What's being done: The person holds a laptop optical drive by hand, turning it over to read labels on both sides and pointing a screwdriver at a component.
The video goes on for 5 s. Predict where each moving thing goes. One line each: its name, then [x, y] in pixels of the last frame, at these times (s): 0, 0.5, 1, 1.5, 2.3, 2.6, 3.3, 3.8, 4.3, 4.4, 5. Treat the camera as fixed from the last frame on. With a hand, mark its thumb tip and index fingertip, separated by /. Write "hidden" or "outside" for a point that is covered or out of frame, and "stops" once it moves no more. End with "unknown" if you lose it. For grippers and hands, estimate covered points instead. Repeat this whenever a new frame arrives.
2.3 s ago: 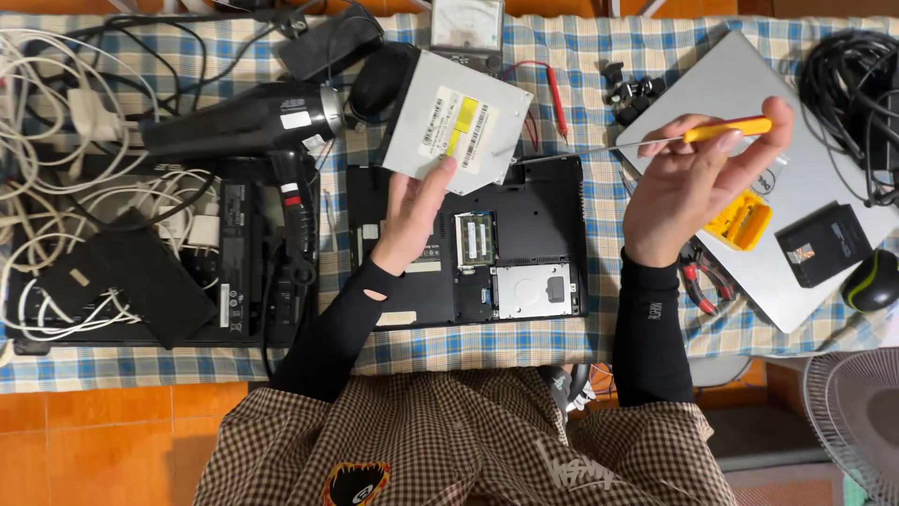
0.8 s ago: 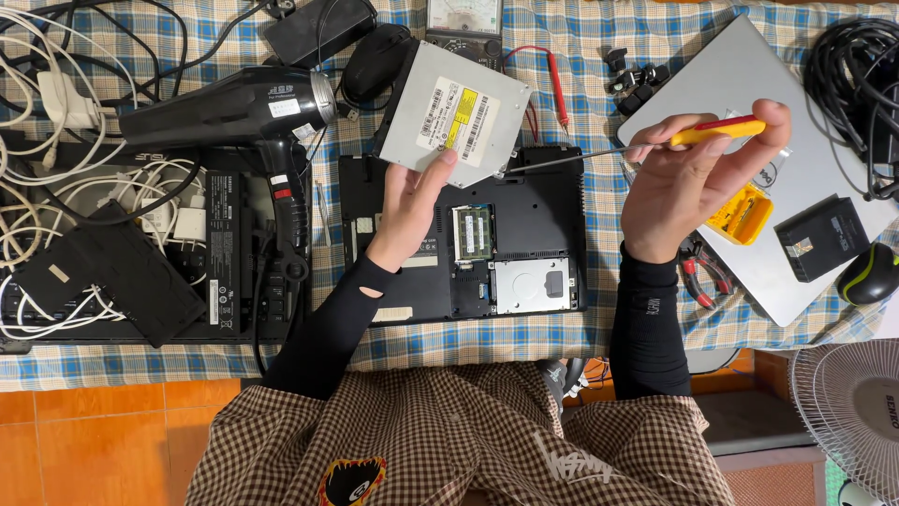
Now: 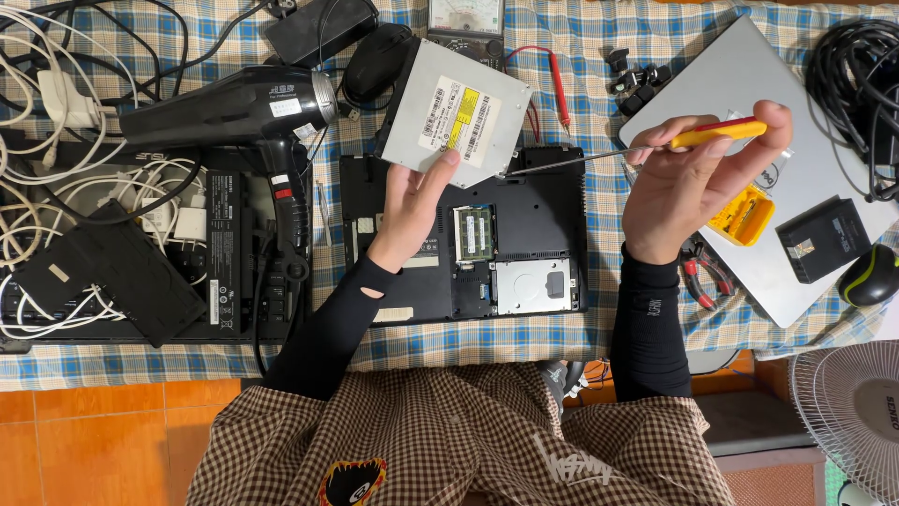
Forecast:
yellow and red screwdriver: [653, 146] [652, 143] [660, 131] [661, 126] [655, 129] [655, 130] [650, 136] [644, 137] stops
right hand: [725, 142]/[752, 115] [722, 136]/[748, 112] [731, 126]/[760, 98] [732, 123]/[752, 97] [719, 127]/[744, 103] [719, 127]/[745, 103] [718, 128]/[741, 107] [712, 128]/[732, 106] stops

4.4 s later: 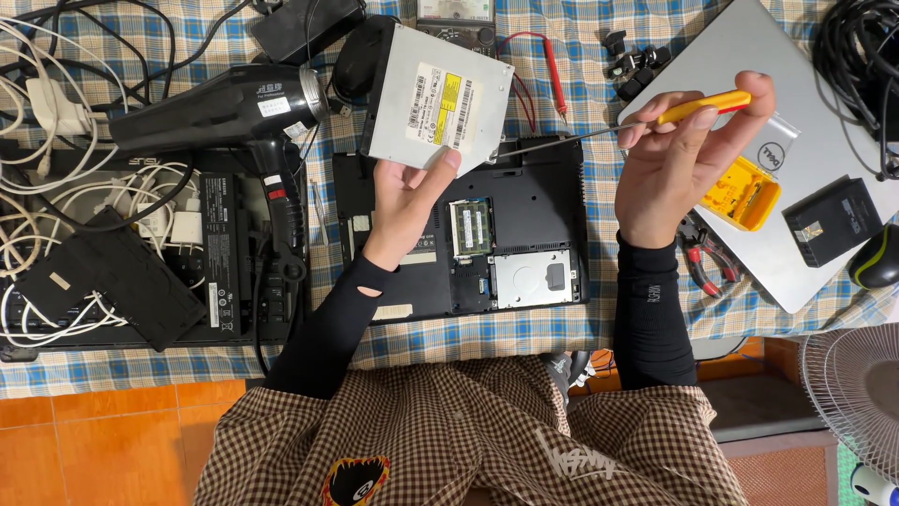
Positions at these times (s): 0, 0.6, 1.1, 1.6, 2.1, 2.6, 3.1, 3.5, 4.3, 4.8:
yellow and red screwdriver: [641, 125] [639, 122] [641, 122] [641, 120] [634, 120] [630, 119] [627, 115] [622, 116] [628, 96] [708, 61]
left hand: [451, 161]/[447, 131] [450, 158]/[443, 125] [448, 155]/[444, 127] [446, 152]/[446, 125] [438, 150]/[444, 119] [434, 145]/[439, 112] [436, 143]/[441, 112] [437, 143]/[440, 112] [431, 141]/[439, 109] [442, 151]/[445, 122]
right hand: [712, 114]/[733, 88] [711, 113]/[734, 86] [714, 112]/[740, 87] [713, 111]/[733, 88] [708, 107]/[722, 85] [705, 107]/[716, 85] [697, 107]/[708, 87] [692, 110]/[702, 91] [710, 95]/[727, 77] [794, 29]/outside

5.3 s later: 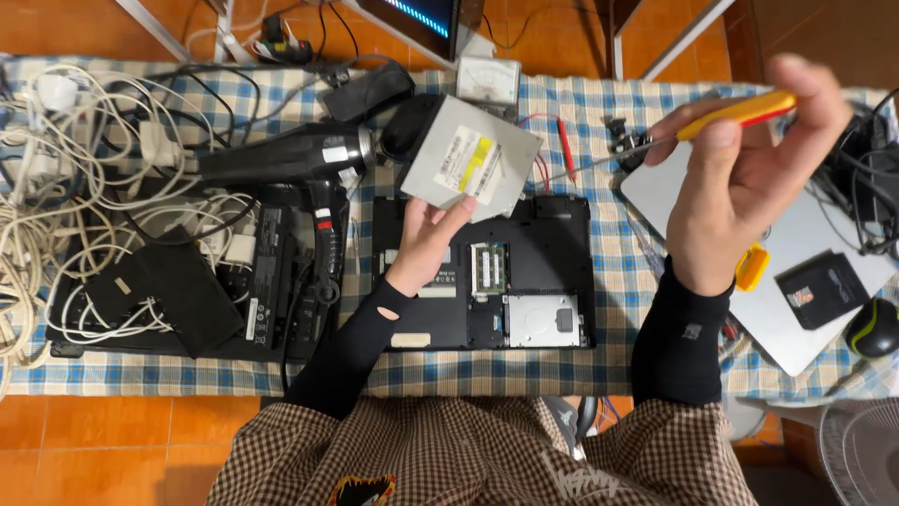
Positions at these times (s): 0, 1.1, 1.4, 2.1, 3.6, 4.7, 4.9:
yellow and red screwdriver: [671, 138] [616, 147] [614, 148] [604, 162] [581, 171] [587, 173] [590, 175]
right hand: [717, 119]/[763, 87] [647, 131]/[678, 98] [646, 131]/[675, 100] [616, 156]/[667, 120] [590, 157]/[630, 117] [615, 168]/[632, 122] [603, 167]/[633, 121]

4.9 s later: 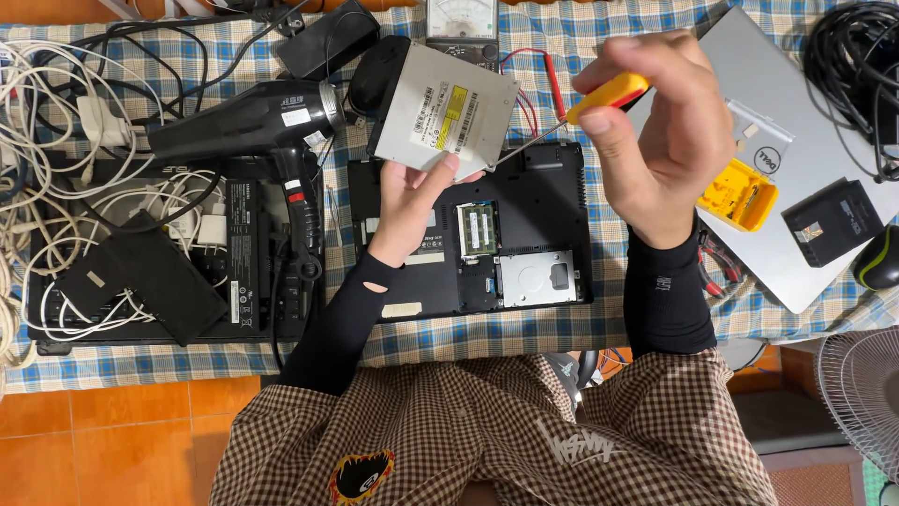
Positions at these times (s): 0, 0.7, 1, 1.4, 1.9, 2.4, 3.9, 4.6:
yellow and red screwdriver: [569, 119] [566, 127] [563, 130] [556, 130] stops
right hand: [583, 108]/[616, 47] [582, 117]/[604, 65] [569, 119]/[593, 70] [571, 118]/[585, 68] [571, 117]/[585, 71] [570, 114]/[583, 69] [560, 121]/[570, 67] [564, 111]/[579, 59]

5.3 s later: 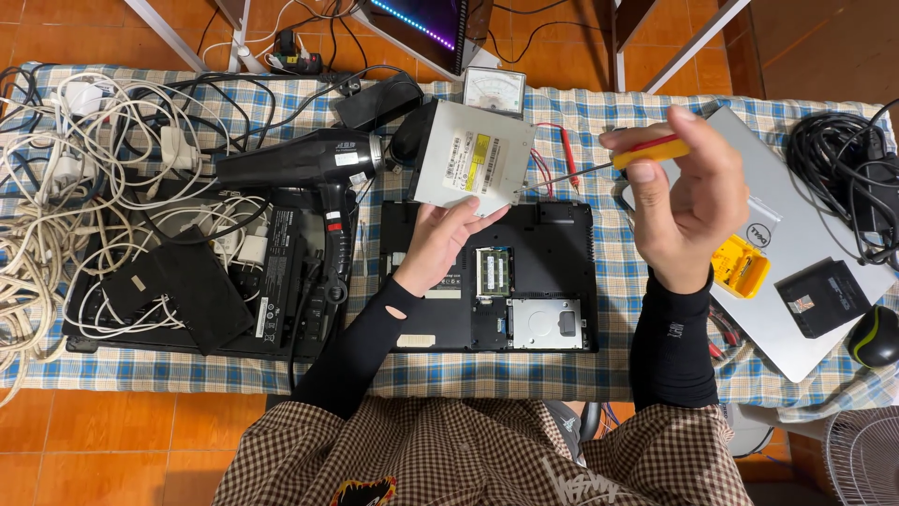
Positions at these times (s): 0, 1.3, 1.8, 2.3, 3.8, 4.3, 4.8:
silver laptop optical drive: [472, 157] [516, 186] [498, 181] [490, 178] [493, 185] [484, 186] [483, 184]
yellow and red screwdriver: [612, 163] [580, 210] [577, 216] [548, 473] [520, 499] outside outside
left hand: [472, 203]/[480, 177] [505, 227]/[514, 219] [492, 223]/[502, 214] [488, 214]/[501, 211] [493, 223]/[505, 219] [487, 227]/[500, 225] [484, 223]/[497, 218]
right hand: [636, 158]/[671, 116] [558, 208]/[564, 224] [565, 210]/[553, 206] [515, 432]/[496, 406] outside outside outside

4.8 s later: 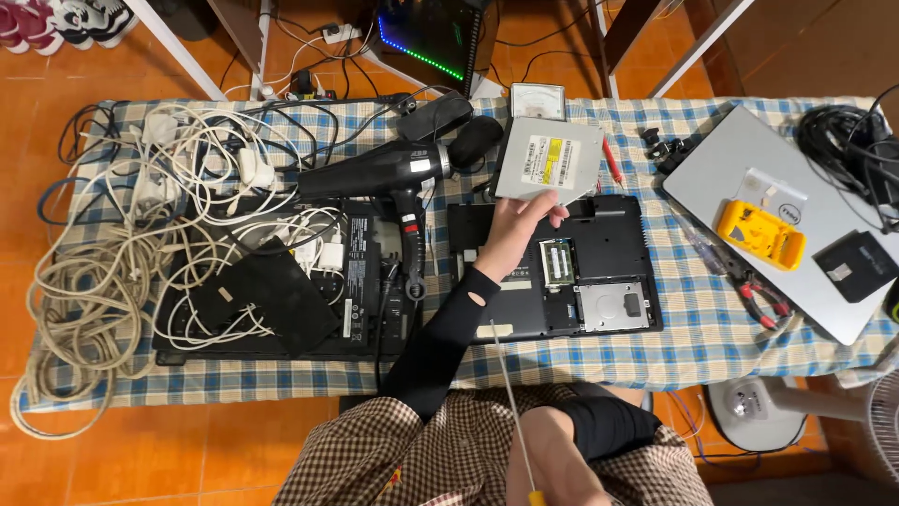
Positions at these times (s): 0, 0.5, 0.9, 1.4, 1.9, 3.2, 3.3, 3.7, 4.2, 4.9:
silver laptop optical drive: [548, 160] [563, 162] [565, 149] [551, 161] [544, 164] [545, 163] [542, 162] [540, 163] [523, 163] [529, 172]
yellow and red screwdriver: [527, 461] [489, 364] [588, 435] [728, 195] [854, 146] outside outside [889, 173] [855, 212] [838, 222]
left hand: [552, 197]/[561, 192] [566, 194]/[575, 190] [564, 189]/[572, 184] [545, 200]/[555, 194] [552, 201]/[558, 183] [559, 207]/[555, 186] [555, 207]/[551, 188] [552, 204]/[551, 186] [536, 205]/[535, 187] [540, 212]/[538, 195]
right hand: outside outside/[399, 502] outside [707, 217]/[695, 162] [897, 142]/[878, 138] outside outside outside [898, 225]/[871, 225] [873, 236]/[843, 233]

